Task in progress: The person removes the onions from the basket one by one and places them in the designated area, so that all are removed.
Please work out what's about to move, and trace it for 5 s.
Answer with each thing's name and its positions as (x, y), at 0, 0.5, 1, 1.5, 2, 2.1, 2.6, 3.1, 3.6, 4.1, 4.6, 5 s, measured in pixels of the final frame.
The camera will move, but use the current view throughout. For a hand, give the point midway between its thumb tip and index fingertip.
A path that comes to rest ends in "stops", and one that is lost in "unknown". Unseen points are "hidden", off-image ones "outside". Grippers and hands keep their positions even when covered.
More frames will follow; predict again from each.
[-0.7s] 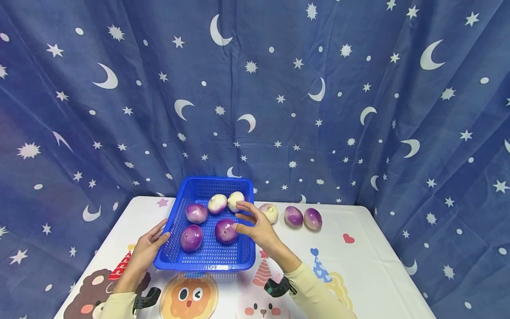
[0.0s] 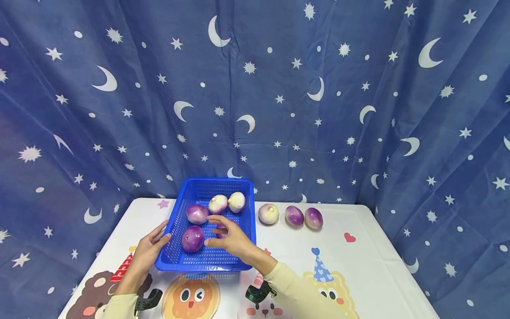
large purple onion: (193, 238) (193, 238) (193, 238) (192, 239) (192, 239) (192, 239) (190, 247) (189, 252) (192, 245) (198, 238) (206, 232) (216, 226)
right hand: (204, 231) (195, 233) (196, 234) (193, 234) (193, 235) (192, 235) (190, 242) (188, 248) (192, 239) (199, 231) (209, 225) (219, 219)

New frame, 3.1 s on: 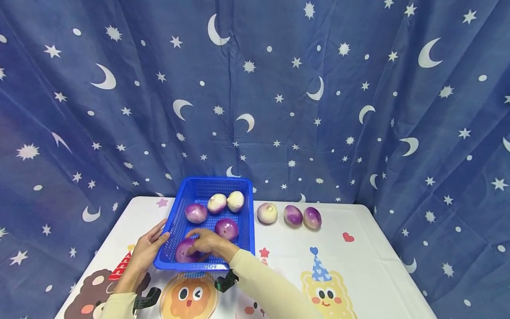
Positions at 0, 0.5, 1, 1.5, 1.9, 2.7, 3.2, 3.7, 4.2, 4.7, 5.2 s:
large purple onion: (187, 251) (191, 244) (196, 237) (205, 231) (214, 225) (247, 219) (271, 219) (292, 222) (312, 223) (326, 222) (332, 222)
right hand: (187, 247) (190, 238) (197, 230) (208, 224) (218, 218) (251, 212) (276, 214) (297, 218) (317, 220) (331, 218) (338, 218)

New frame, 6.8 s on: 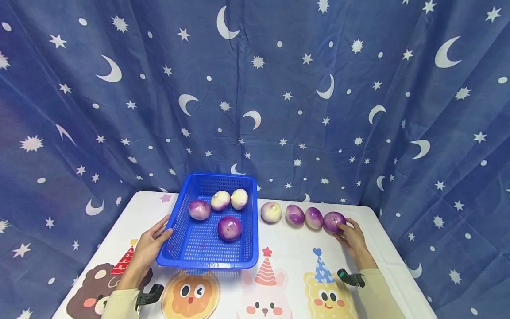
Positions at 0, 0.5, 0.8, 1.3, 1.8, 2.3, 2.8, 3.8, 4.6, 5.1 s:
right hand: (341, 221) (347, 222) (350, 211) (336, 202) (307, 206) (281, 213) (257, 221) (227, 219) (220, 223) (216, 230)

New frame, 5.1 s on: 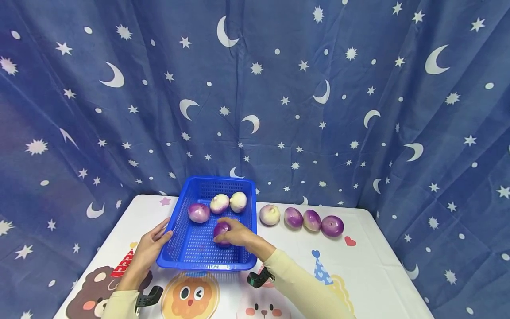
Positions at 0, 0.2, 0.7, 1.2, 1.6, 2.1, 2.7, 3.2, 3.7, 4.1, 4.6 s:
purple onion with white underside: (224, 233) (222, 237) (217, 250) (215, 247) (215, 243) (223, 237) (242, 233) (260, 229) (271, 230) (274, 233) (270, 234)
right hand: (215, 232) (213, 235) (212, 251) (209, 244) (210, 239) (220, 233) (240, 229) (258, 225) (270, 227) (273, 229) (273, 230)

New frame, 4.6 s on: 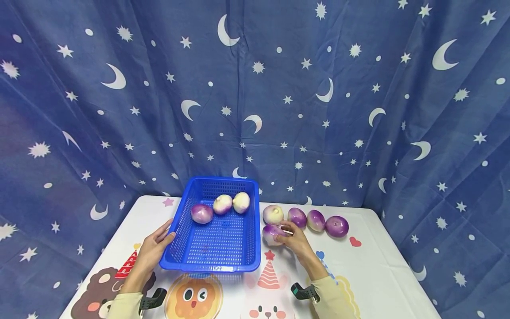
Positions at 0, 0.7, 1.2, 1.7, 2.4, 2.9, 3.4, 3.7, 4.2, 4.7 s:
right hand: (277, 231) (278, 232) (282, 231) (289, 220) (273, 206) (246, 206) (222, 213) (216, 211) (208, 210) (204, 211)

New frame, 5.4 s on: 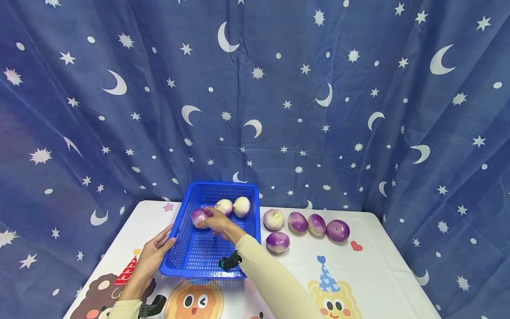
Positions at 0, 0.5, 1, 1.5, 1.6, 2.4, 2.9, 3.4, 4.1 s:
light purple onion: (201, 219) (199, 220) (198, 230) (197, 234) (197, 235) (199, 229) (200, 225) (207, 224) (224, 227)
right hand: (199, 218) (200, 219) (198, 226) (197, 229) (196, 231) (197, 224) (199, 221) (206, 218) (224, 221)

